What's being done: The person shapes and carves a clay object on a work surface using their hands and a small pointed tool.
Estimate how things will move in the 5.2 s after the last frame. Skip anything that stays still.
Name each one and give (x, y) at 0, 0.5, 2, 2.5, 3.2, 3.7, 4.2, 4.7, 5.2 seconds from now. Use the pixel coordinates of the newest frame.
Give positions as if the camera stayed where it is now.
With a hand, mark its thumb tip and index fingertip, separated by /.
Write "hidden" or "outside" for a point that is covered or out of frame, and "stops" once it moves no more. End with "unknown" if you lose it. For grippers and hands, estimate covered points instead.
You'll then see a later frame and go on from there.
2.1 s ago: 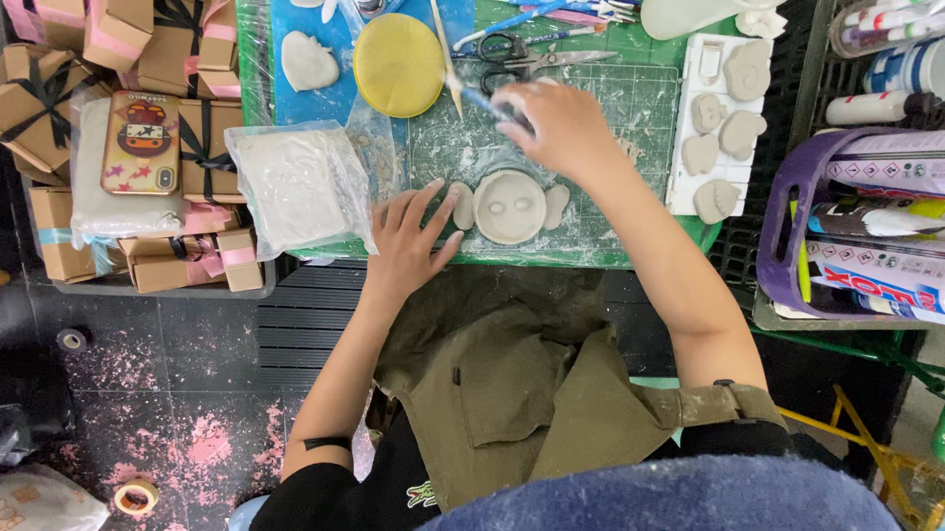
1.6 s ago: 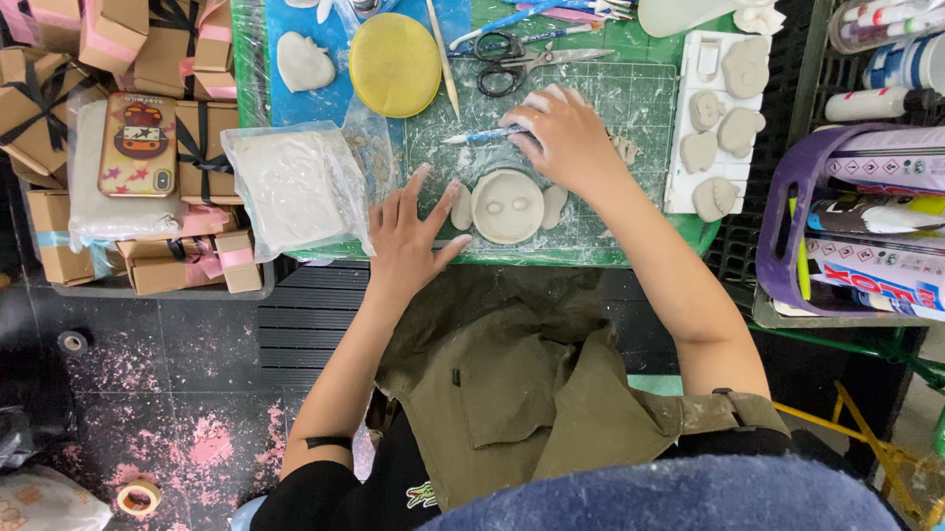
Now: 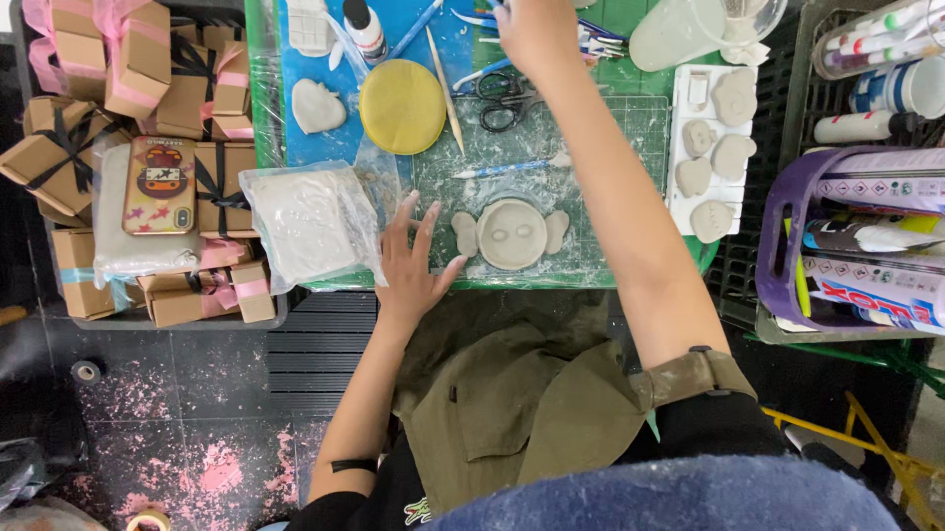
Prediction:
blue sculpting tool with small rounded white tips: (498, 7) (524, 201) (484, 208) (495, 197) (492, 211) (559, 195) (578, 200) (615, 191) (611, 198)
left hand: (465, 256)/(435, 207) (429, 247)/(434, 221) (430, 245)/(435, 222) (431, 246)/(436, 223) (435, 250)/(442, 222) (450, 255)/(458, 222) (457, 259)/(455, 227) (461, 255)/(453, 215) (464, 262)/(463, 228)
right hand: (492, 3)/outside (498, 217)/(501, 202) (472, 222)/(472, 210) (478, 219)/(476, 210) (473, 221)/(478, 210) (529, 206)/(538, 194) (539, 209)/(551, 198) (577, 195)/(592, 186) (573, 201)/(588, 193)

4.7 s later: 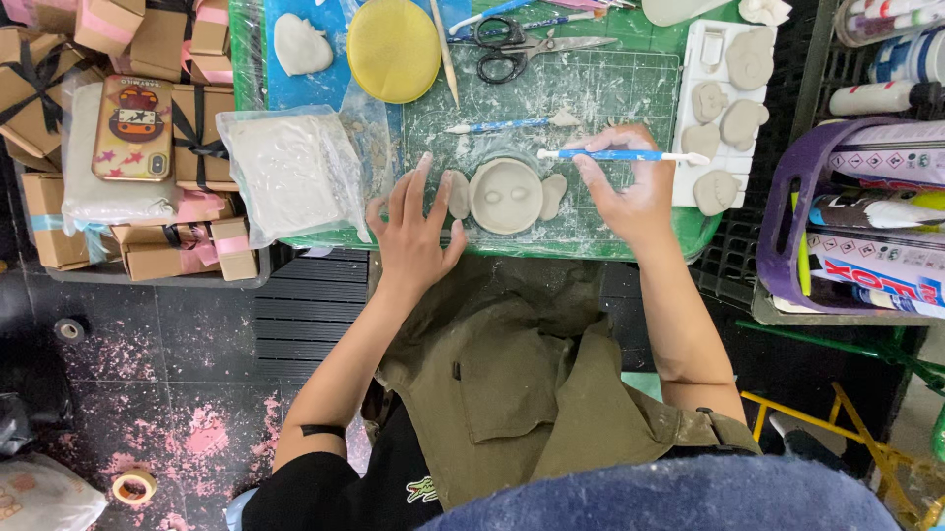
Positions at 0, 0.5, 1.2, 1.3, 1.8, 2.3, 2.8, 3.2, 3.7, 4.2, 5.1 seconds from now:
blue sculpting tool with small rounded white tips: (620, 155) (617, 162) (665, 154) (694, 148) (645, 140) (655, 152) (660, 158) (655, 157) (617, 179) (613, 181) (597, 179)
left hand: (454, 221)/(447, 177) (457, 229)/(457, 191) (445, 222)/(441, 186) (443, 223)/(420, 178) (445, 207)/(431, 160) (432, 191)/(392, 142) (440, 197)/(444, 164) (430, 208)/(425, 186) (437, 188)/(447, 172) (420, 191)/(447, 161) (427, 199)/(432, 182)
right hand: (580, 159)/(596, 148) (575, 165)/(591, 156) (608, 161)/(622, 152) (644, 153)/(653, 143) (609, 158)/(605, 155) (618, 166)/(615, 162) (621, 172)/(618, 168) (617, 169)/(616, 166) (589, 198)/(606, 172) (590, 199)/(611, 162) (576, 210)/(557, 181)

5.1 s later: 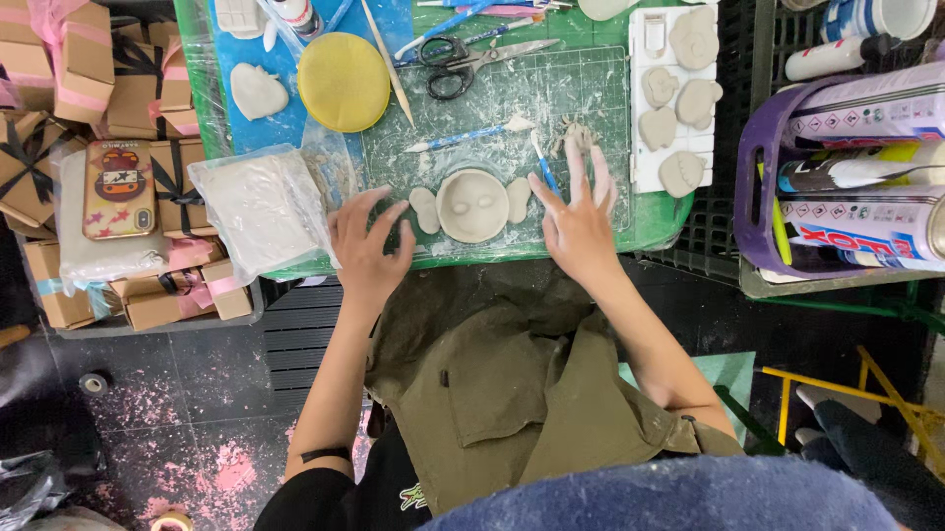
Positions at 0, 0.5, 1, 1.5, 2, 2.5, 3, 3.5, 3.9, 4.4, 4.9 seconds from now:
blue sculpting tool with spade-shaped tip: (468, 136) (468, 136) (468, 136) (466, 134) (609, 150) (593, 156) (587, 152) (583, 150) (572, 141) (586, 133) (562, 128)
left hand: (402, 222)/(402, 206) (418, 238)/(417, 222) (394, 226)/(406, 204) (379, 214)/(390, 195) (394, 218)/(412, 216) stops
right hand: (552, 211)/(528, 185) (550, 229)/(534, 209) (581, 180)/(566, 168) (469, 138)/(468, 128) (599, 159)/(608, 138) (579, 163)/(594, 140) (576, 159)/(585, 139) (573, 156)/(583, 142) (560, 146)/(570, 133) (573, 140)/(582, 130) (551, 136)/(556, 124)

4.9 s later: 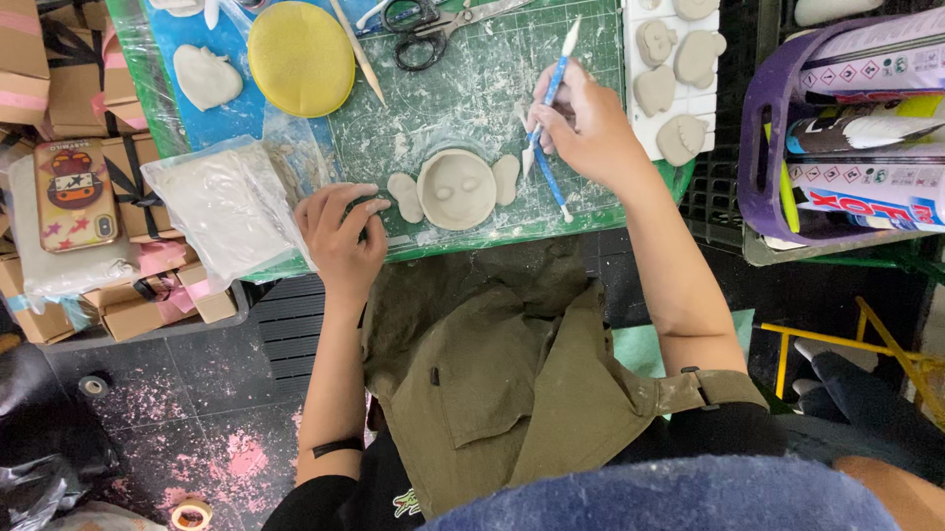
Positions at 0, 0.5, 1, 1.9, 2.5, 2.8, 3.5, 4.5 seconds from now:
blue sculpting tool with spade-shaped tip: (549, 97) (543, 93) (579, 112) (660, 163) (555, 121) (550, 123) (562, 134) (532, 255)
left hand: (368, 210)/(382, 206) (367, 210)/(380, 208) (364, 213)/(377, 197) (569, 121)/(543, 112) (529, 103)/(528, 83) (385, 185)/(391, 173) (364, 193)/(356, 173) (359, 190)/(354, 172)
right hand: (538, 107)/(543, 93) (532, 105)/(533, 93) (567, 117)/(568, 104) (642, 159)/(664, 153) (541, 130)/(553, 104) (535, 139)/(545, 123) (546, 143)/(554, 127) (527, 234)/(527, 231)

